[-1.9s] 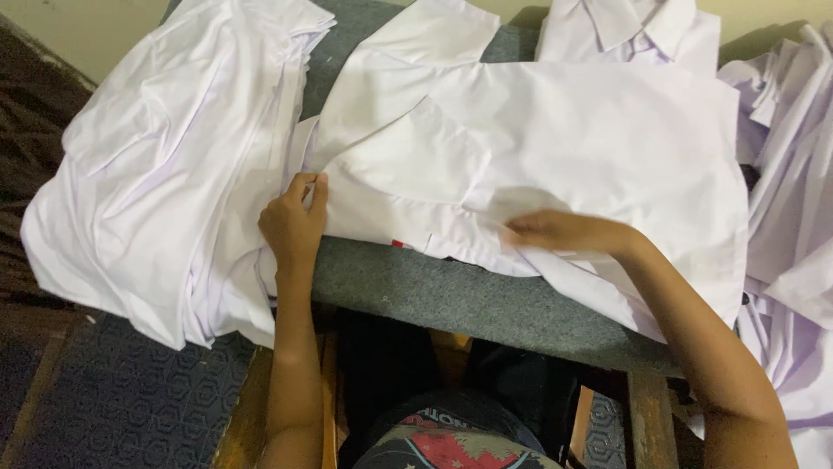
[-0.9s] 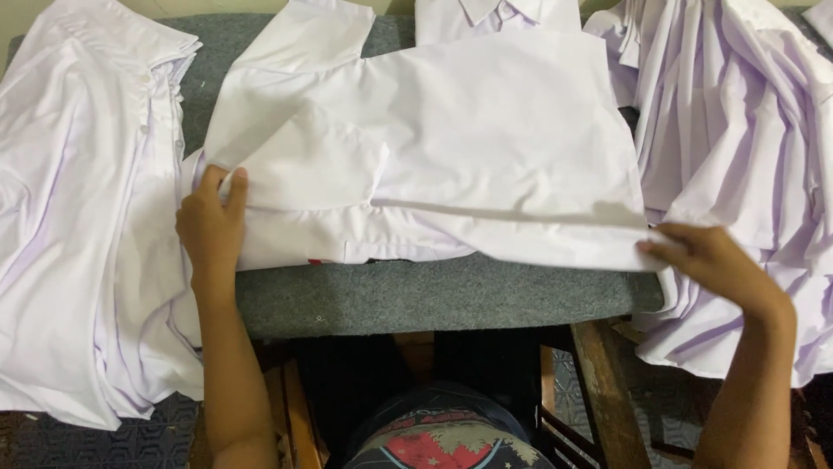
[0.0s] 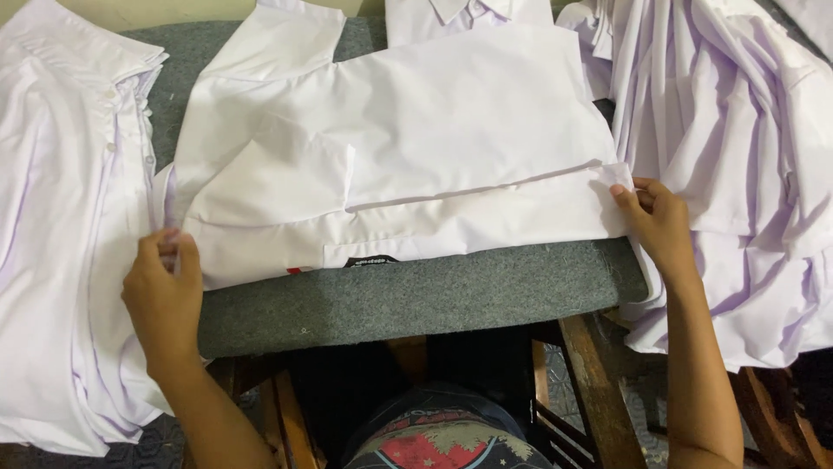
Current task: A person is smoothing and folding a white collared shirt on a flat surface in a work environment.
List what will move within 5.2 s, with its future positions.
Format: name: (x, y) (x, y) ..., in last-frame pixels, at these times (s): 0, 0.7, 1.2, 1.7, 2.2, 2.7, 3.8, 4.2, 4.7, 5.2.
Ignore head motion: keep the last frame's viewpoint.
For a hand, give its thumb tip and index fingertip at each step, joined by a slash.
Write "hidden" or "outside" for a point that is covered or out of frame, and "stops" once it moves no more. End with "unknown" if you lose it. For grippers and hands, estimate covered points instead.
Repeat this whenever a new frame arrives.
left hand: (185, 240)/(176, 234) (188, 254)/(187, 262) (184, 265)/(172, 266) (186, 263)/(176, 269) (239, 265)/(235, 269) (388, 254)/(387, 221) (485, 268)/(485, 230) (487, 276)/(492, 241) (311, 269)/(302, 235) (241, 280)/(234, 246)
right hand: (620, 185)/(626, 184) (621, 177)/(628, 175) (624, 182)/(632, 182) (628, 180)/(632, 180) (583, 191)/(585, 178) (419, 258)/(417, 220) (593, 228)/(583, 199) (566, 219)/(578, 183) (360, 270)/(338, 239) (376, 276)/(360, 236)

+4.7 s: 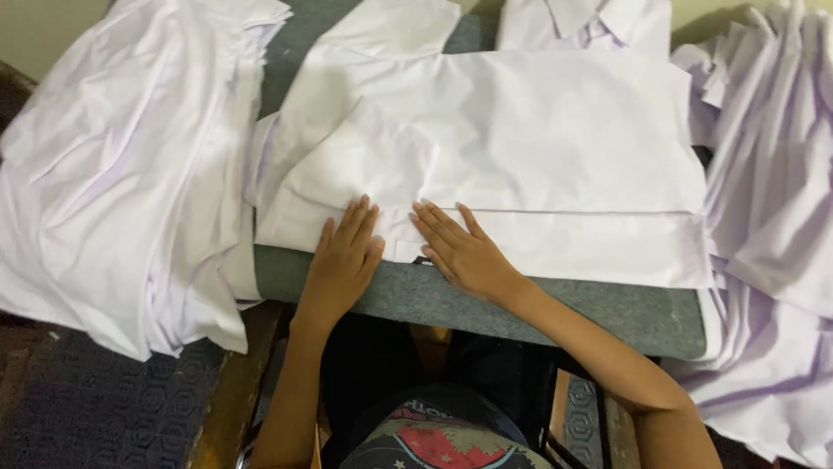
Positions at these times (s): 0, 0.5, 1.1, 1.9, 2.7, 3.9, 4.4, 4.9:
white short-sleeved collared shirt: (475, 163) (468, 161) (472, 161) (474, 167) (468, 198) stops
left hand: (382, 239)/(380, 206) (320, 232)/(318, 199) (275, 220)/(254, 216) (285, 212)/(255, 218) (270, 244)/(233, 233) (459, 274)/(467, 238) (408, 253)/(421, 238) (411, 256)/(424, 230)
right hand: (424, 252)/(412, 218) (439, 261)/(431, 220) (481, 273)/(472, 230) (687, 297)/(658, 251) (692, 351)/(662, 307) (505, 242)/(504, 244) (469, 330)/(465, 326) (425, 252)/(426, 244)

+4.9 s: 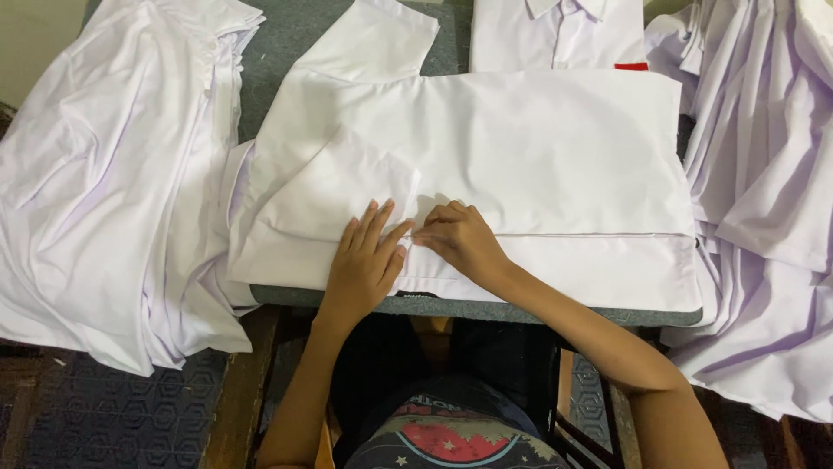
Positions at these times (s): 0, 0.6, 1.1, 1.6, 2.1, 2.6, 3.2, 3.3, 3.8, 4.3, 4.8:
white short-sleeved collared shirt: (456, 189) (456, 189) (452, 184) (446, 188) (444, 193) (446, 191) (451, 199) (451, 198) (451, 204) (450, 206) (445, 209)
left hand: (401, 250)/(411, 223) (402, 250)/(412, 220) (403, 222)/(400, 186) (489, 146)/(501, 107) (486, 85)/(482, 63) (475, 81)/(461, 82) (449, 133)/(463, 133) (448, 136)/(462, 136) (446, 154)/(446, 158) (418, 132)/(423, 127) (382, 50)/(372, 54)
right hand: (415, 245)/(415, 237) (427, 327)/(425, 309) (533, 199)/(527, 162) (576, 123)/(579, 83) (660, 75)/(669, 74) (675, 79)/(681, 75) (680, 158)/(673, 147) (679, 161)/(674, 152) (665, 195)/(656, 187) (665, 189)/(640, 184) (564, 193)/(559, 178)

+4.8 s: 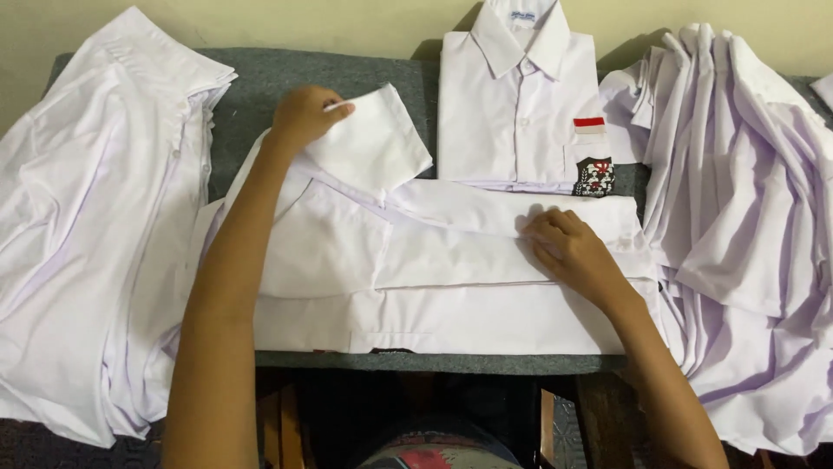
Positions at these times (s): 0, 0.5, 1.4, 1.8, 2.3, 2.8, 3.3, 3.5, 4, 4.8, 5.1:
left hand: (353, 107)/(344, 109) (233, 213)/(245, 201) (263, 156)/(239, 130) (252, 175)/(217, 134) (259, 192)/(227, 172) (259, 199)/(254, 169) (260, 188)/(259, 171) (253, 169)/(251, 155) (255, 174)/(251, 159) (256, 157)/(237, 148) (251, 169)/(229, 139)
right hand: (533, 244)/(527, 229) (578, 253)/(569, 232) (630, 193)/(628, 188) (617, 198)/(624, 202) (641, 224)/(650, 256) (637, 218)/(648, 226) (623, 228)/(640, 242) (615, 220)/(640, 244) (627, 219)/(641, 236) (629, 198)/(633, 223) (628, 198)/(653, 219)

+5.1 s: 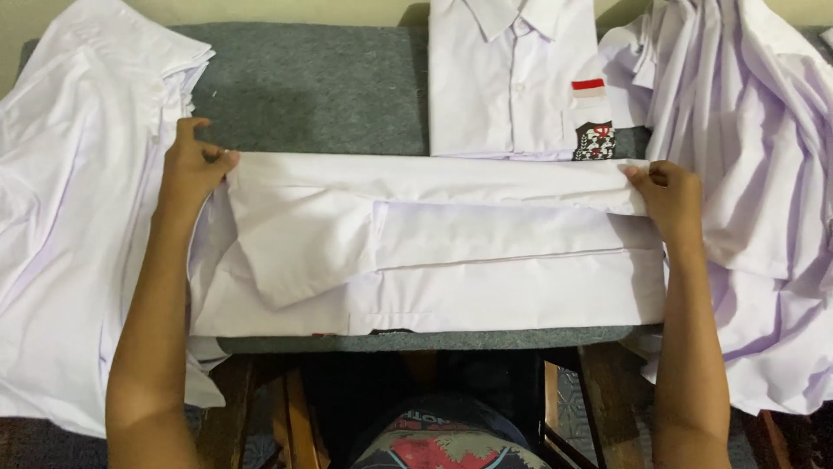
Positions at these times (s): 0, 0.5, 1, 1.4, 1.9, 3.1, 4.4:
left hand: (235, 155)/(209, 124) (310, 170)/(310, 145) (434, 205)/(443, 203) (472, 204)/(488, 181) (475, 224)/(498, 195) (390, 212)/(386, 189) (258, 281)/(256, 248)
right hand: (626, 165)/(653, 186) (615, 174)/(626, 157) (506, 217)/(494, 200) (492, 209)/(488, 182) (572, 205)/(579, 176) (396, 211)/(373, 181) (281, 184)/(273, 181)

